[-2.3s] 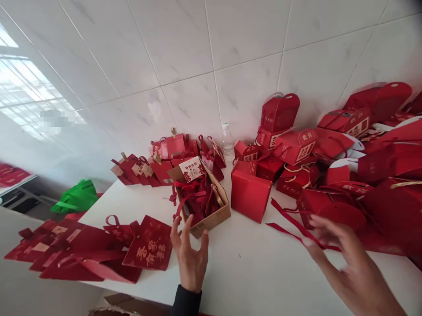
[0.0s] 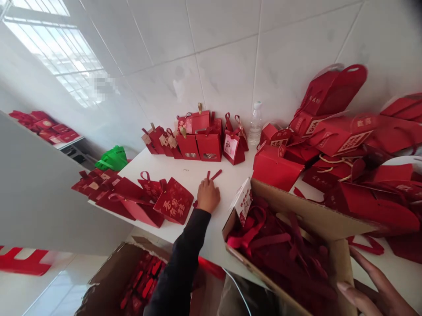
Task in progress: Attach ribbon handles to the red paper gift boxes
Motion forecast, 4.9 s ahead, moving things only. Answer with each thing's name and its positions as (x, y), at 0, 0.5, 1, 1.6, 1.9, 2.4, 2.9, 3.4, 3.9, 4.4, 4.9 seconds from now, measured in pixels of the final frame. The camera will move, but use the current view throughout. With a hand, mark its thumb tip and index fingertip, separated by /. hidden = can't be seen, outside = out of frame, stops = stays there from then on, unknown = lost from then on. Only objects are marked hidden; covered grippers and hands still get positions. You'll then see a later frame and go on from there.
small cardboard box of ribbons: (264, 227) (275, 232) (278, 238) (279, 233) (275, 232) (278, 232) (263, 226) (220, 173) (225, 167) stops
plain red paper gift box: (277, 169) (277, 169) (277, 169) (277, 169) (277, 169) (277, 169) (277, 169) (277, 169) (277, 169) (287, 171) (291, 183)
red flower-tipped handle straps: (210, 179) (209, 213) (216, 213) (203, 209) (222, 216) hidden hidden hidden hidden hidden hidden
long crimson ribbon: hidden hidden hidden hidden hidden hidden (239, 184) (209, 152) (316, 251) (419, 304) outside
left hand: (219, 188)/(216, 181) (209, 222)/(201, 210) (212, 217)/(215, 217) (195, 207)/(189, 203) (212, 203)/(204, 203) (245, 224)/(246, 231) (239, 184)/(235, 187) (216, 156)/(211, 157) (311, 241)/(328, 243) (286, 178)/(297, 169) (317, 225)/(323, 194)

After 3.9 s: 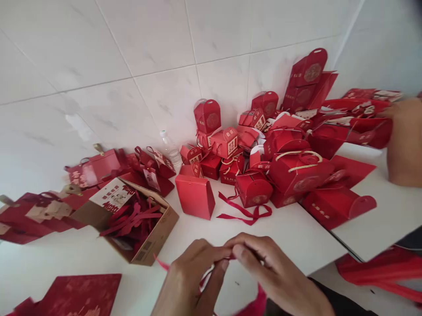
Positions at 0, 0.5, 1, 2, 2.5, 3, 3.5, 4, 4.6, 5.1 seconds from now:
small cardboard box of ribbons: (133, 221) (133, 221) (133, 221) (118, 221) (125, 221) (125, 219) (122, 220) (122, 239) (129, 237) (133, 236)
plain red paper gift box: (195, 195) (201, 191) (208, 199) stops
long crimson ribbon: (228, 268) (289, 251) (267, 232) hidden hidden hidden hidden hidden hidden hidden
left hand: (223, 259)/(234, 251) (202, 197)/(206, 185) (222, 238)/(217, 208) (123, 243)/(133, 232) (139, 250)/(154, 231) (139, 248)/(149, 229) (139, 246)/(138, 224) (145, 271)/(111, 257) (148, 277)/(118, 265) (145, 276)/(122, 264)
right hand: (233, 245)/(224, 254) (289, 214)/(288, 229) (241, 196)/(239, 199) (159, 230)/(156, 240) (160, 210)/(161, 217) (155, 221)/(152, 228) (161, 221)/(164, 218) (152, 223)/(153, 227) (163, 248)/(161, 256) (167, 252)/(167, 252)

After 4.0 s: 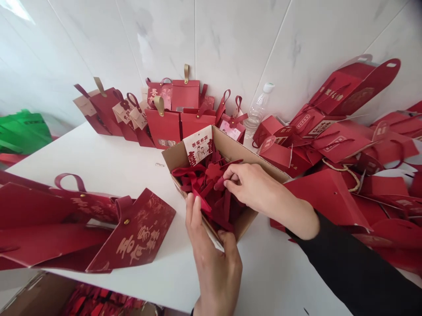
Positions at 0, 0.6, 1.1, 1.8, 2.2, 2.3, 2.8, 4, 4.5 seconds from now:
small cardboard box of ribbons: (218, 184) (221, 186) (225, 187) (226, 189) (225, 189) (225, 189) (234, 190) (227, 179) (255, 182)
left hand: (216, 227)/(198, 196) (218, 235)/(201, 208) (219, 234)/(202, 207) (220, 235)/(204, 209) (219, 235)/(205, 209) (219, 235)/(213, 210) (252, 242)/(255, 221) (244, 203)/(239, 211) (358, 211)/(332, 196)
right hand: (227, 181)/(223, 185) (232, 213)/(226, 219) (229, 218)/(228, 218) (232, 213)/(232, 220) (235, 210)/(240, 219) (242, 211)/(246, 220) (287, 213)/(288, 217) unknown

